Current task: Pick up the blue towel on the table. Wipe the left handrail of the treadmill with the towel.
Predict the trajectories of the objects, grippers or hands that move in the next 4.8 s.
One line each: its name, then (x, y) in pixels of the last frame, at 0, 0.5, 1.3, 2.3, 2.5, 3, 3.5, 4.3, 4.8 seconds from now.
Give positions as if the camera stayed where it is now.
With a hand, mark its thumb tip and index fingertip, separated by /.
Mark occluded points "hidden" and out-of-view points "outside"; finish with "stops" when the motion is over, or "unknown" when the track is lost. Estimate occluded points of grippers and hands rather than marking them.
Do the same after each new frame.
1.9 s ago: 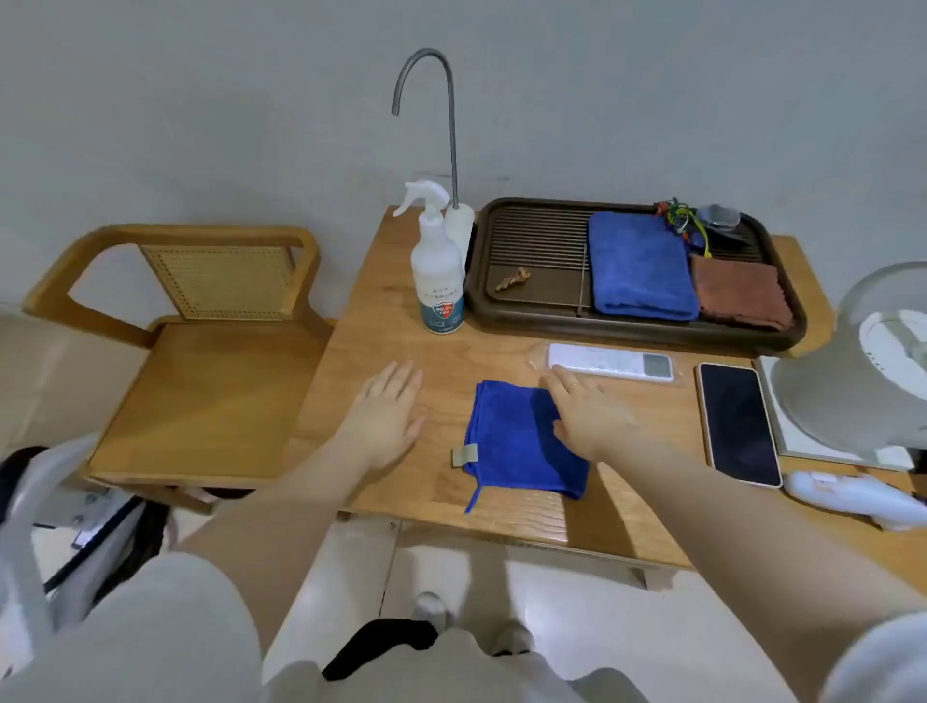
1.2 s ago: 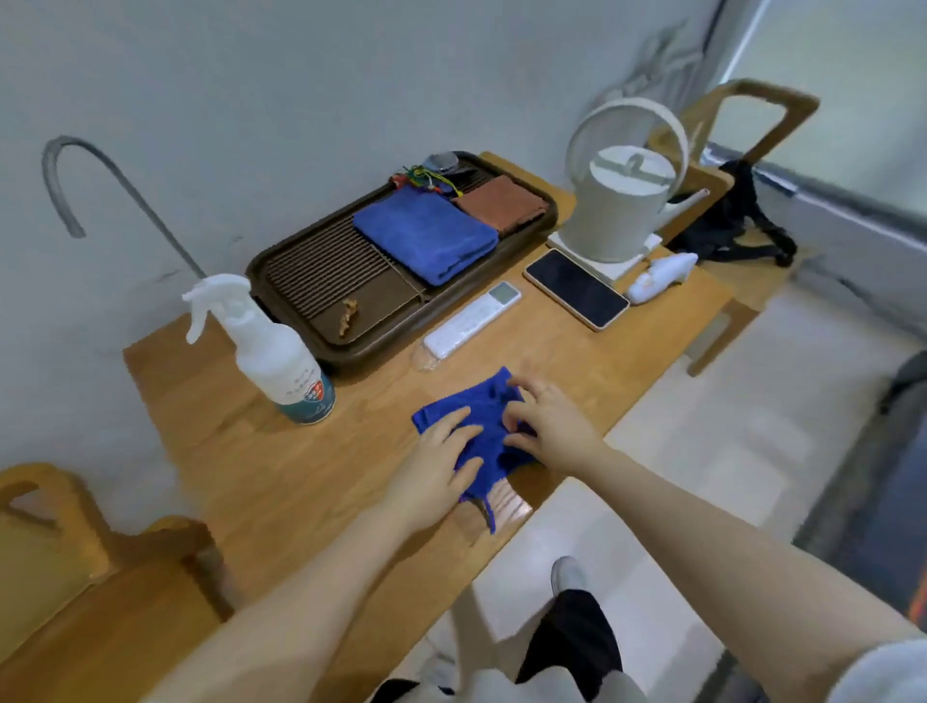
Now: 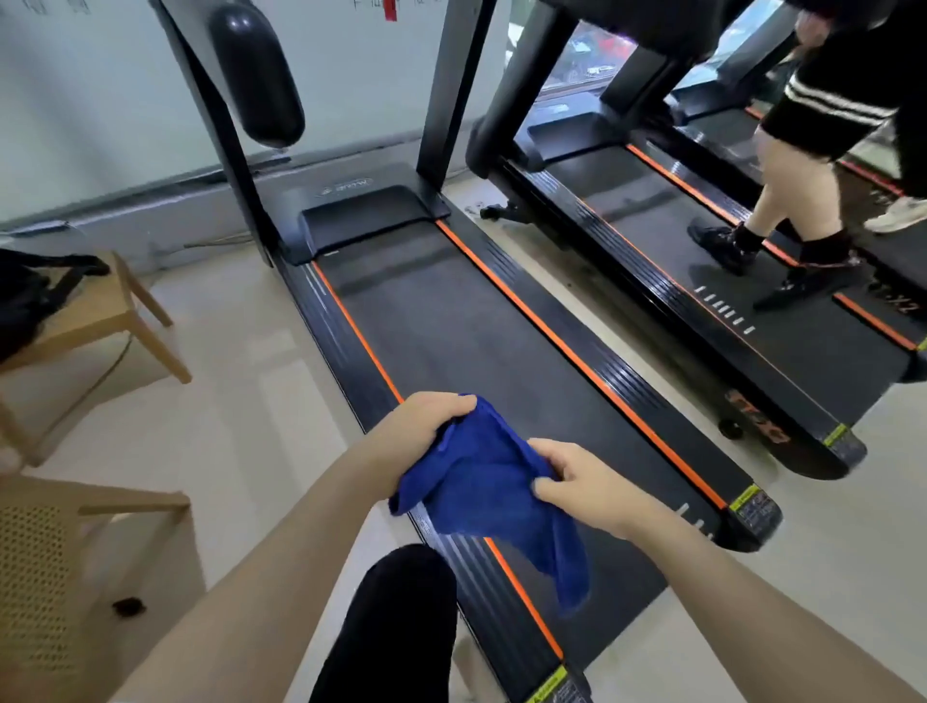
bright blue towel with tag and loop: (490, 486) (537, 344) (454, 14) outside outside outside outside (231, 17) outside
left hand: (481, 403)/(457, 422) (492, 283)/(496, 299) outside (283, 33)/(183, 38) (261, 55)/(197, 45) (289, 46)/(209, 40) (290, 39)/(215, 44) (249, 6)/(193, 21) outside
right hand: (534, 487)/(513, 484) (572, 320)/(573, 331) outside outside/(203, 26) (263, 29)/(227, 40) outside/(202, 27) outside/(193, 19) outside outside/(210, 15)

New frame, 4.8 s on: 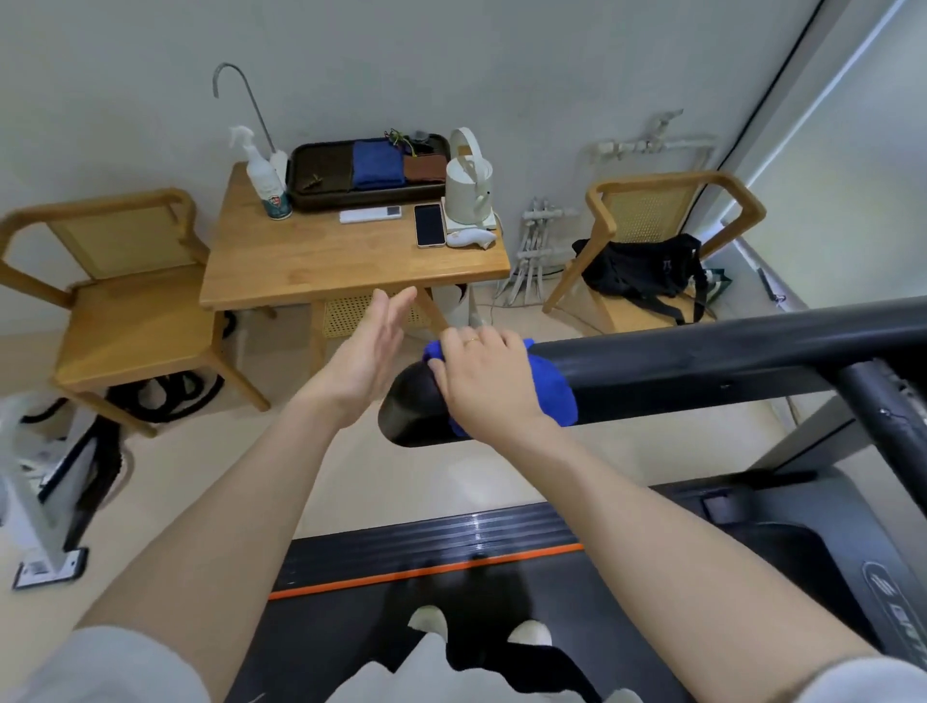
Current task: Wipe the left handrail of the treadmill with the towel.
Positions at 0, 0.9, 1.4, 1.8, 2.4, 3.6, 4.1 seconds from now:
bright blue towel with tag and loop: (547, 386) (557, 353) (598, 389) (701, 373) (820, 330) (694, 347) (715, 344)
left hand: (391, 292)/(421, 287) (467, 397)/(468, 323) (505, 403)/(508, 314) (697, 384)/(666, 281) (729, 379)/(692, 313) (580, 338)/(566, 355) (578, 339)/(568, 347)
right hand: (441, 352)/(461, 358) (488, 364)/(496, 360) (603, 314)/(602, 334) (696, 310)/(695, 331) (721, 335)/(704, 330) (666, 377)/(690, 367) (695, 352)/(704, 351)

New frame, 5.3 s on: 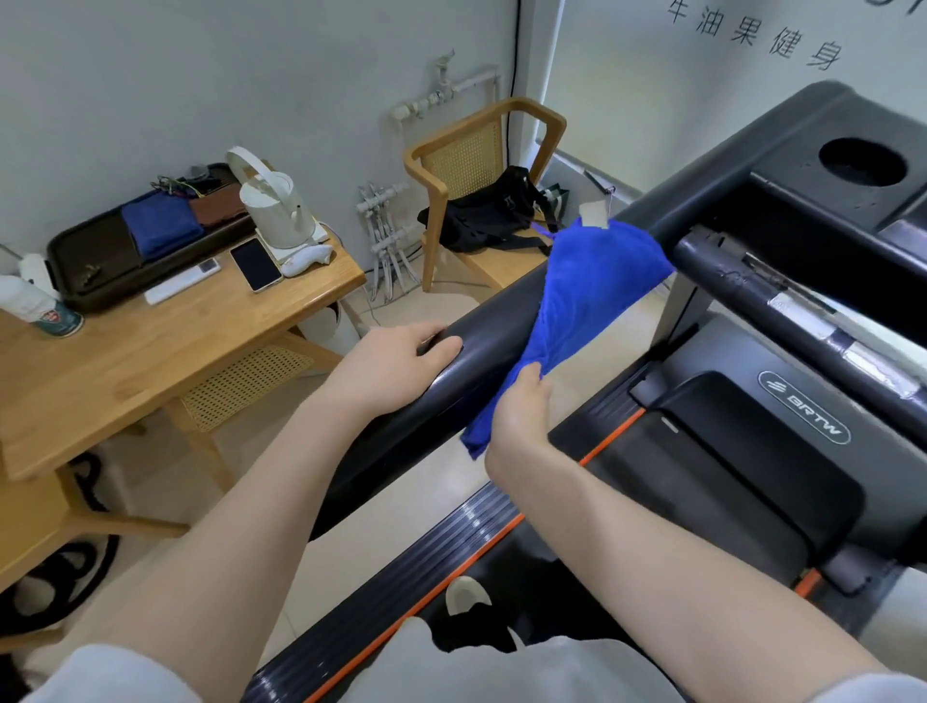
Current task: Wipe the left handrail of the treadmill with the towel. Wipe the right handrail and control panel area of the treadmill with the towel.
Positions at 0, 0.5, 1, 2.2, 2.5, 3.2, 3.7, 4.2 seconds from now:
bright blue towel with tag and loop: (587, 290) (443, 454) (565, 339) (738, 176) (720, 202) (785, 167) (838, 155) (846, 169)
left hand: (460, 331)/(456, 328) (437, 354)/(450, 326) (448, 348)/(455, 320) (697, 219)/(657, 172) (717, 202)/(686, 170) (764, 184)/(773, 109) stops
right hand: (518, 360)/(512, 363) (376, 479)/(382, 514) (582, 296)/(589, 307) (744, 126)/(741, 124) (708, 159)/(689, 142) (801, 124)/(809, 106) (905, 123)/(899, 126) (889, 138)/(873, 141)

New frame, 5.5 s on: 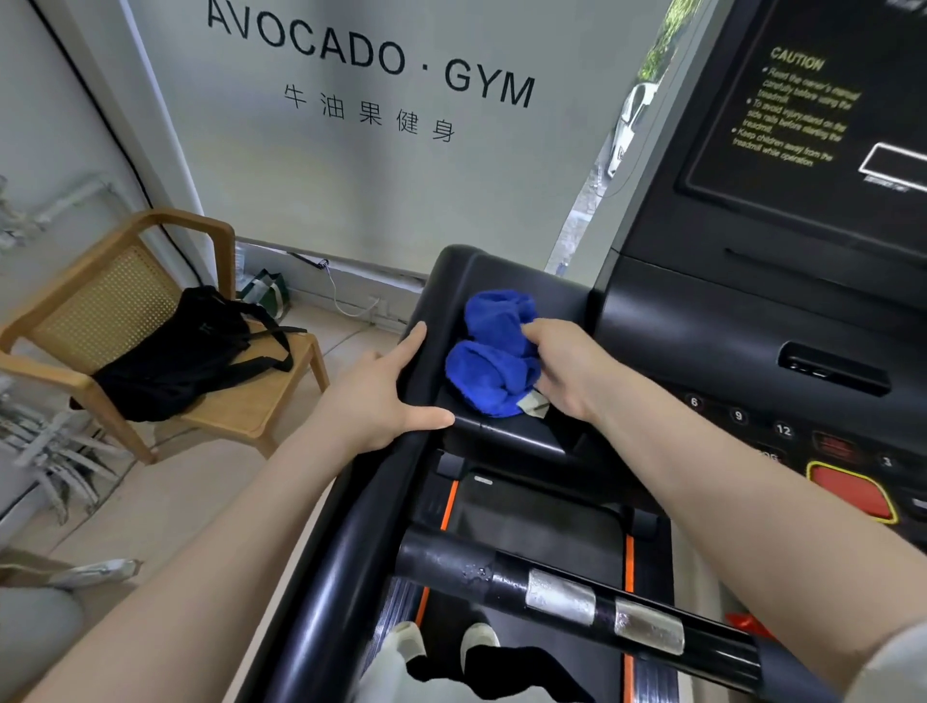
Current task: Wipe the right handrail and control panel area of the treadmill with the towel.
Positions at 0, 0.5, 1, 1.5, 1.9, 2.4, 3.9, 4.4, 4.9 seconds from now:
bright blue towel with tag and loop: (494, 352) (560, 343) (522, 377) (521, 385) (527, 267) (505, 291) (435, 556) (442, 553) (458, 502)
left hand: (455, 413)/(425, 312) (454, 411)/(421, 317) (449, 429)/(421, 318) (447, 427)/(419, 316) (449, 422)/(421, 316) (448, 424)/(418, 315) (375, 559)/(330, 485) (382, 561)/(335, 482) (397, 574)/(343, 457)
right hand: (512, 342)/(497, 339) (586, 281)/(560, 288) (481, 444)/(468, 424) (515, 453)/(489, 422) (545, 289)/(541, 278) (537, 317)/(526, 326) (444, 572)/(443, 537) (452, 536)/(450, 523) (449, 470)/(437, 458)

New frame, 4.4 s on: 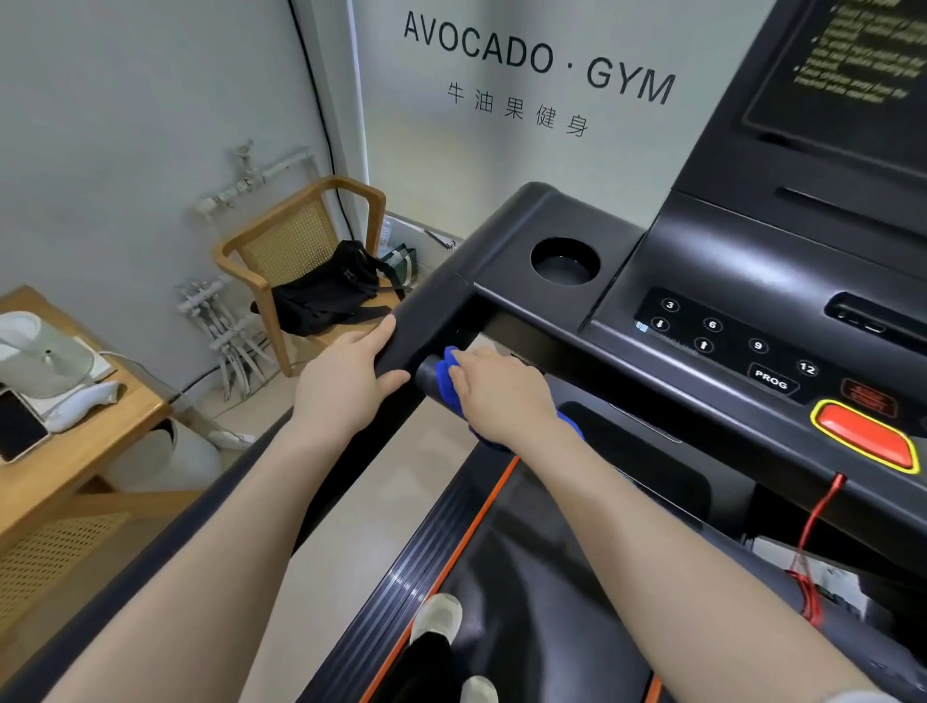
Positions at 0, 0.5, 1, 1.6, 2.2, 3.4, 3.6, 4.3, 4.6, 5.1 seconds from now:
bright blue towel with tag and loop: (450, 380) (482, 376) (447, 375) (488, 387) (512, 401) (642, 492) (614, 482) (556, 437) (526, 468) (443, 432)
left hand: (405, 363)/(389, 301) (412, 372)/(399, 290) (413, 393)/(406, 290) (410, 384)/(408, 281) (437, 388)/(448, 296) (542, 463)/(500, 415) (543, 475)/(505, 415) (436, 377)/(469, 326) (442, 379)/(472, 354) (442, 377)/(472, 355)
right hand: (459, 363)/(464, 367) (478, 343)/(476, 343) (450, 403)/(454, 382) (505, 395)/(482, 372) (516, 423)/(524, 429) (550, 485)/(546, 443) (610, 518)/(606, 481) (465, 402)/(482, 393) (520, 383)/(528, 412) (463, 428)/(446, 419)

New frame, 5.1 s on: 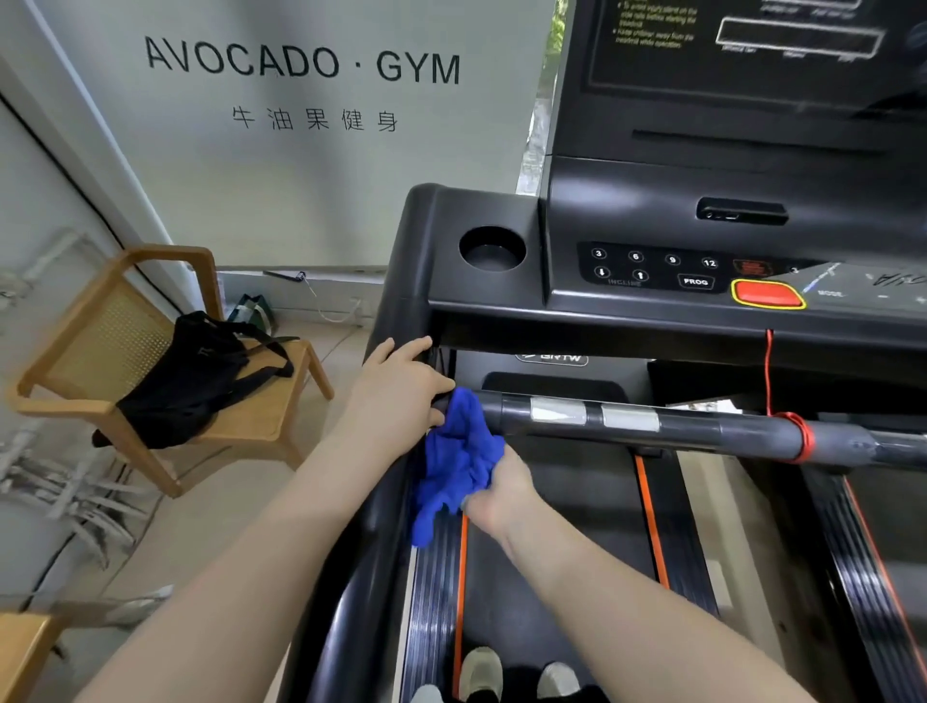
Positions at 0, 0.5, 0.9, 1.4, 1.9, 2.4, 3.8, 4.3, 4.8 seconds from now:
bright blue towel with tag and loop: (458, 457) (563, 457) (569, 463) (678, 480) (648, 410) (748, 417) (646, 416) (747, 412) outside
left hand: (447, 405)/(459, 370) (441, 397)/(457, 365) (435, 411)/(445, 377) (545, 430)/(522, 390) (510, 428)/(510, 385) (506, 423)/(512, 384) (566, 440)/(557, 331) (625, 453)/(634, 367) (744, 432)/(740, 371)
right hand: (473, 442)/(455, 443) (559, 455)/(556, 439) (606, 443)/(597, 431) (711, 414)/(695, 424) (533, 365)/(543, 388) (647, 402)/(655, 422) (550, 424)/(555, 421) (747, 410)/(764, 425) outside

